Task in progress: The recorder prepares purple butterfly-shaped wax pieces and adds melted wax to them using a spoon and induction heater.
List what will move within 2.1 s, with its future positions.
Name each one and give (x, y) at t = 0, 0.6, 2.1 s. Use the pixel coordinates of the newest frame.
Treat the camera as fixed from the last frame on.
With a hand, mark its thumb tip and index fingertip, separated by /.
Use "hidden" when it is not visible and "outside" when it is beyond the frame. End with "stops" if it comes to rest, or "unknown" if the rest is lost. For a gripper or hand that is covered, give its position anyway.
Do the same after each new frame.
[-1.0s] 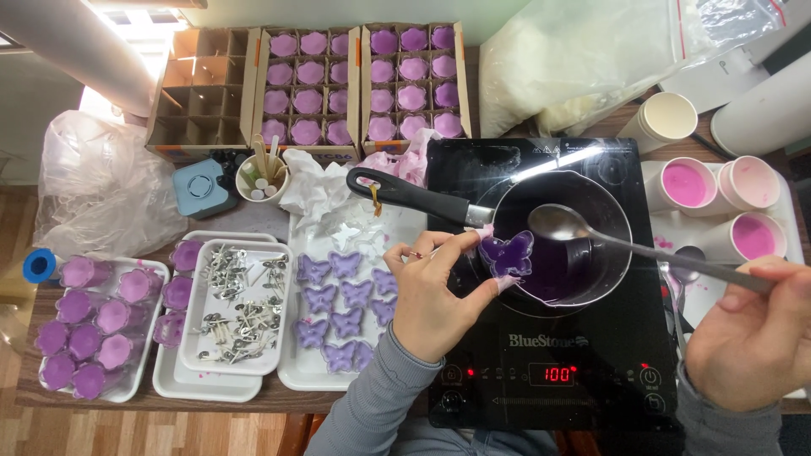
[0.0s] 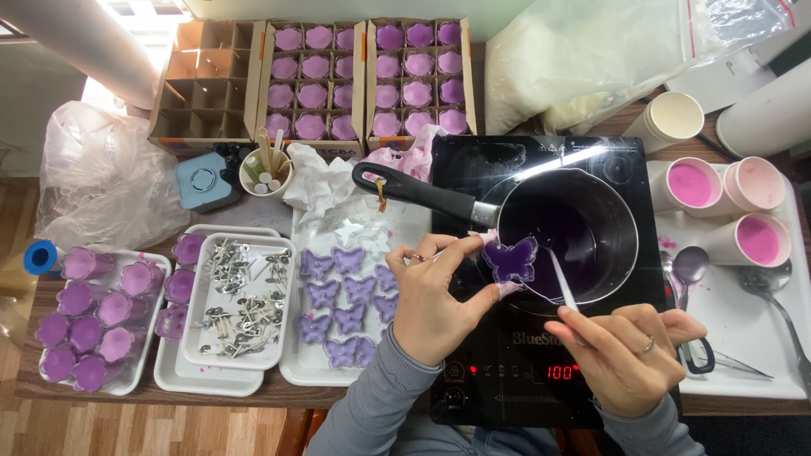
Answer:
butterfly mold with dark purple wax: (511, 258) (499, 267) (365, 274)
long metal spoon: (561, 281) (553, 270) (509, 265)
left hand: (510, 293)/(486, 244) (494, 302)/(476, 250) (368, 297)/(354, 252)
right hand: (556, 318)/(571, 308) (538, 327)/(552, 313) (375, 300)/(367, 262)

